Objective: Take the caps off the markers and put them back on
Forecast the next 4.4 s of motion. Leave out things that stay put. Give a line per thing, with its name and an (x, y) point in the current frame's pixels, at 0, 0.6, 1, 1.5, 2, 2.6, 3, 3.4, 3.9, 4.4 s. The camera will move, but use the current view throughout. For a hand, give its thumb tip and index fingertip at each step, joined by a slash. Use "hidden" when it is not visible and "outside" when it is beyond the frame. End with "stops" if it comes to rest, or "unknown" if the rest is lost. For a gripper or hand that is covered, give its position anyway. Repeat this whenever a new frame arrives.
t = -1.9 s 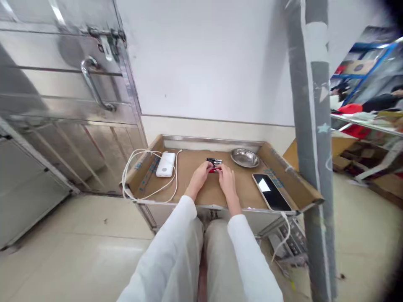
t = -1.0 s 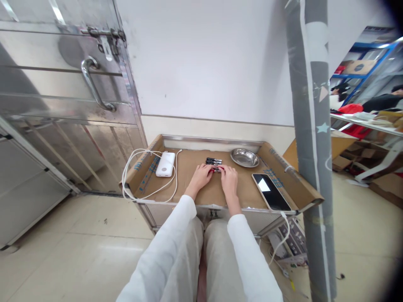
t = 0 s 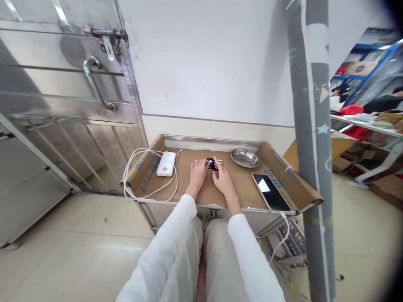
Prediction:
red marker: (203, 165) (195, 165) stops
black marker: (213, 169) (213, 169) (213, 169) (213, 169) (213, 169) (213, 169) (213, 169) (214, 168) (215, 167) (204, 165)
left hand: (208, 165)/(208, 164) (199, 166)/(199, 166) (200, 166)/(201, 166) (200, 169)/(204, 164) (209, 171)/(210, 171) (210, 171)/(211, 171) (210, 170)/(213, 170) (214, 174)/(215, 168) (213, 170)/(212, 169) (207, 165)/(207, 163)
right hand: (216, 173)/(215, 158) (221, 172)/(221, 160) (221, 172)/(220, 163) (223, 173)/(219, 170) (222, 173)/(220, 171) (217, 173)/(216, 172) (216, 172)/(214, 172) (222, 168)/(219, 168) (226, 167)/(222, 167) (217, 173)/(217, 157)

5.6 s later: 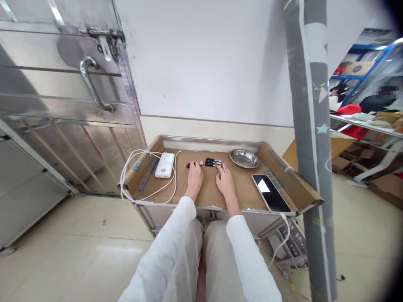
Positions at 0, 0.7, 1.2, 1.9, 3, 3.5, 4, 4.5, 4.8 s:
left hand: (198, 169)/(200, 166) (196, 170)/(198, 165) (198, 169)/(200, 166) (209, 171)/(210, 171) (211, 172)/(212, 173) (207, 171)/(214, 165) (215, 175)/(216, 171) (212, 171)/(213, 169) (212, 170)/(212, 168)

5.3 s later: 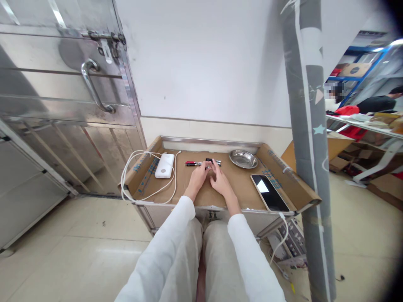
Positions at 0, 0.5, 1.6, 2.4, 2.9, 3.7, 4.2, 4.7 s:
black marker: (207, 168) (195, 167) stops
left hand: (210, 169)/(210, 165) (204, 169)/(203, 167) (207, 169)/(210, 168) (214, 171)/(215, 171) (212, 170)/(212, 171) (212, 170)/(213, 171) (210, 169)/(214, 167) (213, 170)/(214, 163)
right hand: (213, 177)/(213, 160) (216, 175)/(212, 166) (217, 171)/(216, 165) (220, 172)/(218, 168) (221, 171)/(219, 168) (218, 171)/(217, 170) (216, 171)/(215, 171) (220, 168)/(218, 167)

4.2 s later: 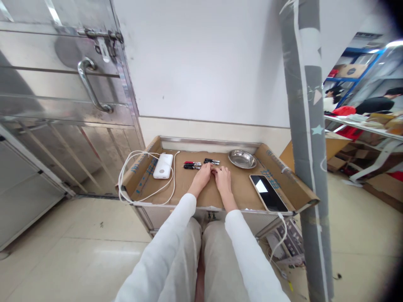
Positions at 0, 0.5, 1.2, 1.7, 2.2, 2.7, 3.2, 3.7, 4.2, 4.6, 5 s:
black marker: (212, 163) (212, 165) (212, 167) (210, 166) (194, 168) stops
left hand: (209, 169)/(213, 167) (212, 171)/(213, 163) (211, 170)/(210, 168) (210, 168)/(210, 166) (195, 170)/(196, 167) (195, 173)/(196, 168) (196, 173)/(196, 168) (199, 174)/(194, 167) (201, 175)/(199, 166) (205, 174)/(204, 165) (209, 171)/(211, 169)
right hand: (215, 172)/(214, 172) (219, 168)/(217, 168) (222, 167)/(219, 166) (219, 168)/(215, 162) (218, 171)/(218, 157) (219, 172)/(219, 162) (218, 173)/(216, 167) (216, 172)/(215, 165) (213, 168)/(210, 162) (216, 168)/(215, 161) (218, 168)/(216, 165)

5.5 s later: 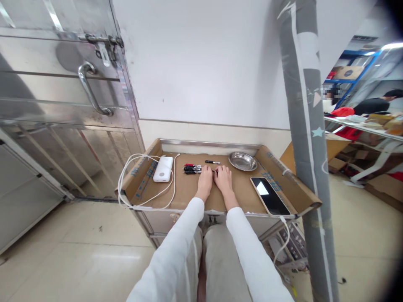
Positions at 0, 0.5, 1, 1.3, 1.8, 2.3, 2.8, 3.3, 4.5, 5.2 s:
black marker: (213, 162) (213, 162) (213, 162) (213, 163) (217, 165) (216, 168) (210, 167) (202, 166) (193, 175) (193, 175)
left hand: (209, 172)/(211, 172) (208, 172)/(211, 171) (209, 172)/(212, 168) (214, 171)/(213, 161) (219, 172)/(220, 163) (219, 175)/(219, 173) (211, 170)/(211, 169) (206, 168)/(207, 165) (214, 176)/(215, 177) (213, 177)/(213, 177)
right hand: (217, 172)/(217, 171) (217, 171)/(216, 171) (216, 172)/(215, 173) (222, 171)/(221, 171) (221, 169)/(220, 168) (222, 169)/(221, 168) (223, 169)/(220, 168) (214, 178)/(212, 161) (219, 177)/(216, 172) (219, 177)/(216, 172)

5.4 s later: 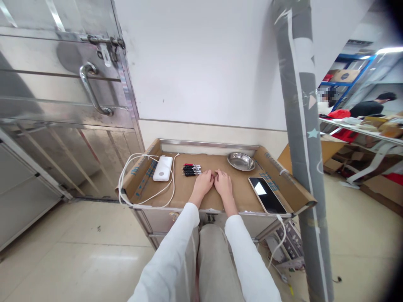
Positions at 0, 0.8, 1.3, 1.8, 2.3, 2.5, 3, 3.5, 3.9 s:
black marker: (193, 174) (194, 175) (202, 173) (209, 172) (207, 169) (208, 169) (213, 170) stops
left hand: (211, 177)/(212, 177) (201, 176)/(198, 170) (209, 173)/(209, 171) (210, 170)/(208, 167) (204, 168)/(204, 166) (204, 169)/(206, 167) (208, 173)/(213, 172) (216, 182)/(223, 180) (221, 183)/(222, 184)
right hand: (218, 176)/(215, 172) (218, 177)/(215, 172) (213, 177)/(208, 172) (216, 175)/(213, 173) (217, 175)/(213, 174) (222, 175)/(216, 170) (224, 178)/(218, 172) (228, 178)/(223, 173) (228, 176)/(223, 173)

